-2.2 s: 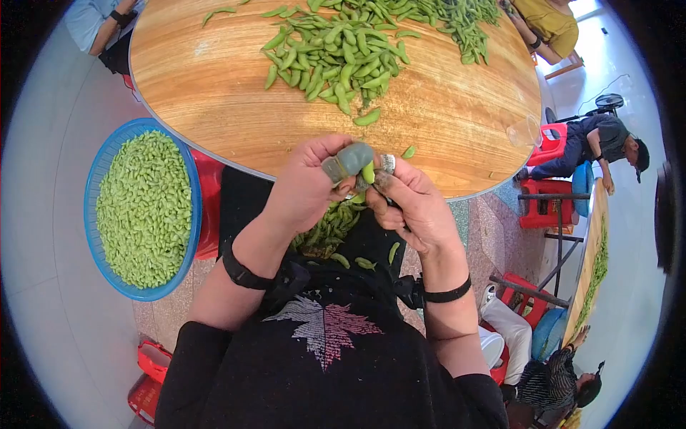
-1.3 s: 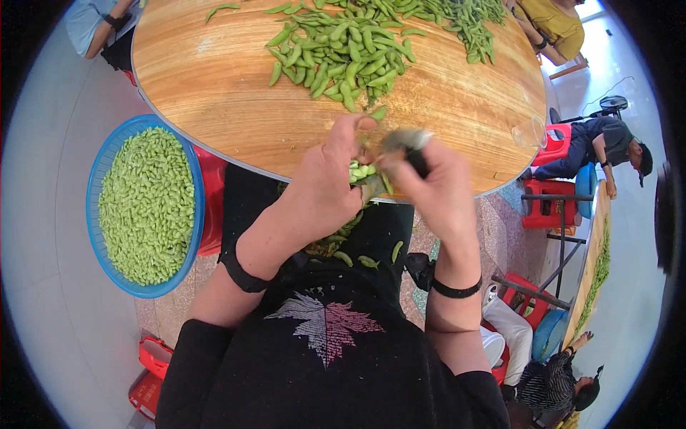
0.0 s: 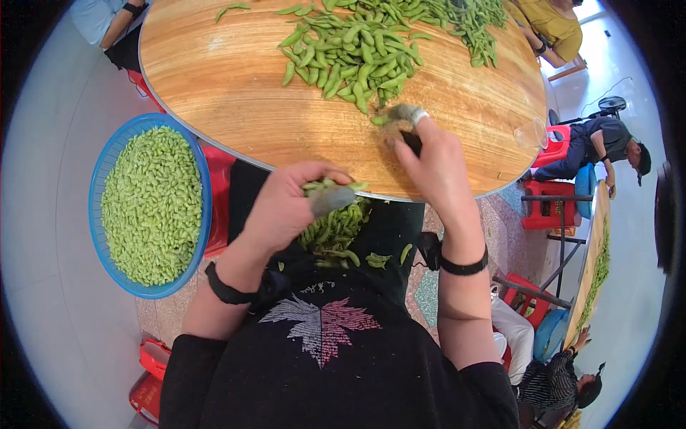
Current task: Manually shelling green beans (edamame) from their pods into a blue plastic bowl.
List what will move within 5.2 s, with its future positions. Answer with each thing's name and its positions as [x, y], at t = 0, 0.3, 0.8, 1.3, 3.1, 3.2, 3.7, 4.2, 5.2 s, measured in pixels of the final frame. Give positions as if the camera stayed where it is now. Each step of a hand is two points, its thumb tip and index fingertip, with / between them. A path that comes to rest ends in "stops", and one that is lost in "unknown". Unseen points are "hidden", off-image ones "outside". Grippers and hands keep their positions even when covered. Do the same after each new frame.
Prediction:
small black shelling knife: [411, 140] [405, 144] [390, 187] [383, 179] [393, 167] [387, 174] [390, 188] [388, 190] [377, 108]
green edamame pod: [379, 119] [376, 135] [364, 152] [371, 171] hidden hidden hidden hidden hidden
green edamame pod: [360, 100] [360, 100] [360, 100] [360, 100] [344, 151] [347, 143] [361, 156] [369, 170] [331, 155]
left hand: [347, 196]/[352, 186] [357, 205]/[370, 185] [357, 158]/[360, 148] [367, 162]/[372, 156] [350, 165]/[358, 140] [351, 154]/[360, 139] [361, 146]/[364, 146] [374, 162]/[379, 163] [326, 150]/[343, 128]
right hand: [400, 142]/[402, 119] [391, 146]/[395, 141] [389, 160]/[372, 166] [378, 175]/[368, 183] [370, 162]/[368, 170] [382, 162]/[372, 168] [388, 166]/[374, 179] [383, 174]/[373, 175] [370, 111]/[378, 108]

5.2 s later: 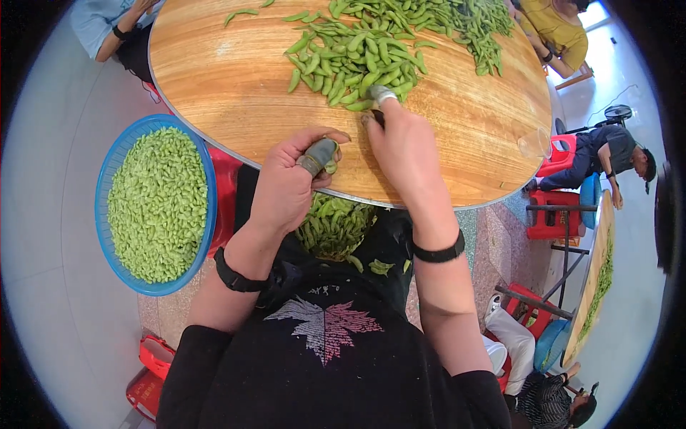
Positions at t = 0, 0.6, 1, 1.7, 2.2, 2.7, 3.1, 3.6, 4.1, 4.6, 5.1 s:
small black shelling knife: [377, 116] [405, 153] [384, 200] [387, 164] [391, 107] [394, 188] [384, 204] [376, 203] [382, 191] [383, 152] [383, 118]
green edamame pod: [359, 105] [373, 135] [356, 175] [351, 143] hidden hidden hidden hidden hidden hidden hidden
green edamame pod: hidden hidden hidden hidden hidden [377, 165] [357, 171] [355, 178] [359, 159] [336, 168] hidden
handful of shelled green beans: hidden [332, 192] hidden hidden hidden [347, 162] [343, 163] [338, 164] [334, 166] hidden hidden
left hand: [326, 156]/[343, 136] [358, 195]/[365, 175] [352, 160]/[358, 156] [358, 157]/[360, 147] [357, 180]/[373, 171] [365, 173]/[374, 147] [354, 157]/[356, 149] [357, 165]/[359, 164] [371, 176]/[371, 161] [341, 148]/[359, 136] [319, 145]/[330, 127]
right hand: [370, 119]/[378, 115] [381, 150]/[388, 145] [383, 176]/[366, 187] [371, 160]/[366, 163] [385, 106]/[394, 106] [398, 159]/[387, 166] [384, 178]/[369, 192] [372, 182]/[361, 187] [379, 175]/[368, 175] [358, 170]/[366, 168] [368, 128]/[381, 130]

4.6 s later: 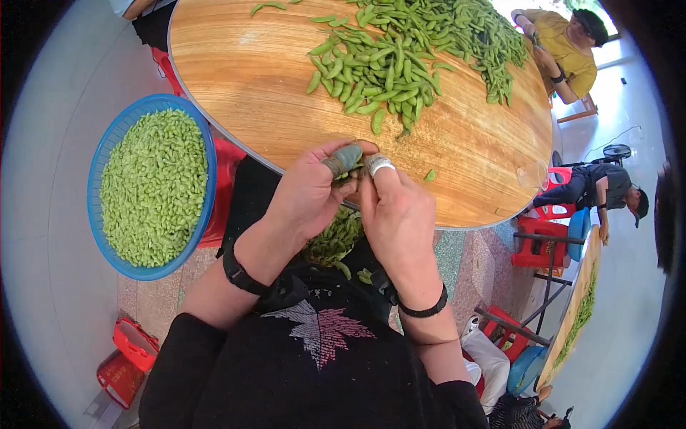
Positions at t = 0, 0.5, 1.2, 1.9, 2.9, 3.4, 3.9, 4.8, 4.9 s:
small black shelling knife: [393, 166] [397, 133] [397, 207] [402, 186] [395, 203] [417, 119] [438, 128] [408, 204] [402, 208]
green edamame pod: [377, 122] [378, 118] [381, 177] [377, 160] [394, 182] hidden hidden hidden hidden
left hand: [355, 156]/[374, 147] [334, 150]/[347, 134] [375, 159]/[375, 156] [389, 178]/[390, 159] [363, 189]/[386, 168] [361, 152]/[368, 148] [370, 156]/[376, 146] [384, 163]/[390, 163] [383, 160]/[389, 161]
right hand: [367, 180]/[376, 179] [382, 140]/[393, 144] [400, 184]/[387, 198] [392, 184]/[390, 182] [396, 161]/[394, 154] [419, 120]/[426, 127] [424, 128]/[434, 127] [415, 177]/[398, 185] [406, 183]/[390, 192]

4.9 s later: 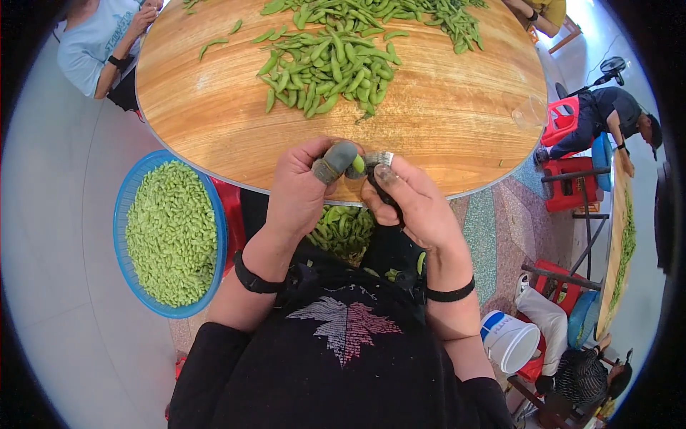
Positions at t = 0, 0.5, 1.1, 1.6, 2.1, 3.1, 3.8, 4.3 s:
small black shelling knife: [384, 193] [372, 195] [370, 153] [368, 125] [378, 167] [365, 198] [386, 105] [405, 149]
green edamame pod: [358, 163] [355, 173] [306, 154] hidden hidden hidden hidden hidden
green edamame pod: hidden hidden hidden hidden hidden [340, 177] [340, 156] hidden
green edamame pod: hidden hidden hidden hidden hidden hidden [377, 90] [375, 130]
left hand: [348, 152]/[357, 150] [352, 164]/[356, 158] [301, 153]/[312, 140] [345, 179]/[352, 166] [350, 173]/[353, 156] [333, 170]/[339, 163] [333, 156]/[341, 135] [356, 167]/[361, 144]
right hand: [380, 167]/[367, 181] [367, 174]/[357, 179] [344, 128]/[347, 117] [364, 134]/[378, 130] [355, 168]/[339, 163] [357, 174]/[350, 181] [381, 112]/[395, 113] [391, 153]/[403, 153]

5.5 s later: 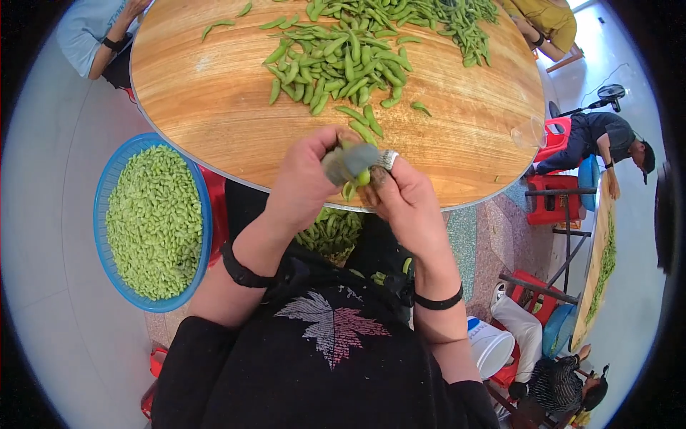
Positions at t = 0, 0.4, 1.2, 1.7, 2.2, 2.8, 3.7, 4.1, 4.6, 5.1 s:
small black shelling knife: [376, 177] [382, 150] [399, 130] [400, 137] [389, 144] [398, 165] [373, 183] [370, 132] [381, 133] [377, 205]
green edamame pod: [362, 177] [362, 140] [367, 147] [365, 171] hidden hidden hidden hidden hidden hidden
green edamame pod: [362, 132] [362, 132] [362, 132] [362, 132] [364, 130] [352, 154] [333, 156] [318, 147] hidden hidden
green edamame pod: [350, 114] [350, 114] [350, 114] [350, 114] [350, 114] [350, 114] [350, 114] [350, 114] [360, 118] [354, 172]
handful of shelled green beans: hidden [329, 137] [293, 173] [272, 196] hidden hidden hidden hidden hidden hidden
left hand: [360, 160]/[363, 146] [353, 144]/[360, 126] [362, 158]/[372, 126] [274, 181]/[281, 167] [119, 179]/[115, 157] [351, 170]/[352, 154] [349, 175]/[350, 161] [314, 149]/[329, 134] [339, 188]/[344, 172] [339, 157]/[331, 150]
right hand: [371, 175]/[364, 178] [376, 150]/[377, 156] [378, 131]/[378, 121] [379, 144]/[380, 129] [372, 156]/[386, 150] [380, 163]/[371, 160] [362, 179]/[362, 177] [358, 135]/[370, 126] [377, 135]/[382, 129] [372, 181]/[363, 198]

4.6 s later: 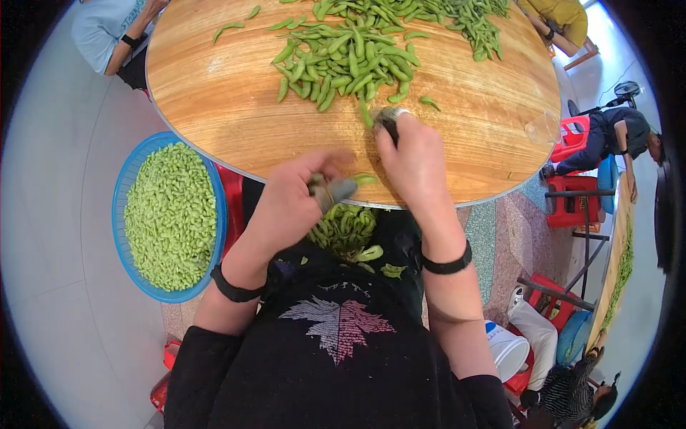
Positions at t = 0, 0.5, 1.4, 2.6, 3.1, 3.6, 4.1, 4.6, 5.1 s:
small black shelling knife: [389, 129] [381, 201] [383, 169] [394, 143] [399, 123] [386, 167] [377, 197] [388, 173] [419, 150]
green edamame pod: [366, 114] [353, 166] [361, 153] [365, 174] hidden hidden hidden hidden hidden
green edamame pod: [382, 116] [382, 116] [382, 116] [382, 116] [390, 116] [360, 152] [356, 183] [367, 146] [379, 168]
left hand: [345, 184]/[351, 168] [342, 153]/[335, 145] [360, 158]/[369, 138] [366, 162]/[363, 155] [339, 148]/[346, 138] [355, 147]/[360, 143] [353, 162]/[362, 157] [367, 159]/[372, 145] [353, 161]/[358, 143]
right hand: [384, 131]/[390, 125] [376, 176]/[366, 194] [378, 165]/[373, 177] [375, 143]/[375, 135] [392, 130]/[409, 126] [387, 156]/[374, 162] [371, 179]/[363, 188] [381, 166]/[374, 174] [393, 151]/[398, 136]

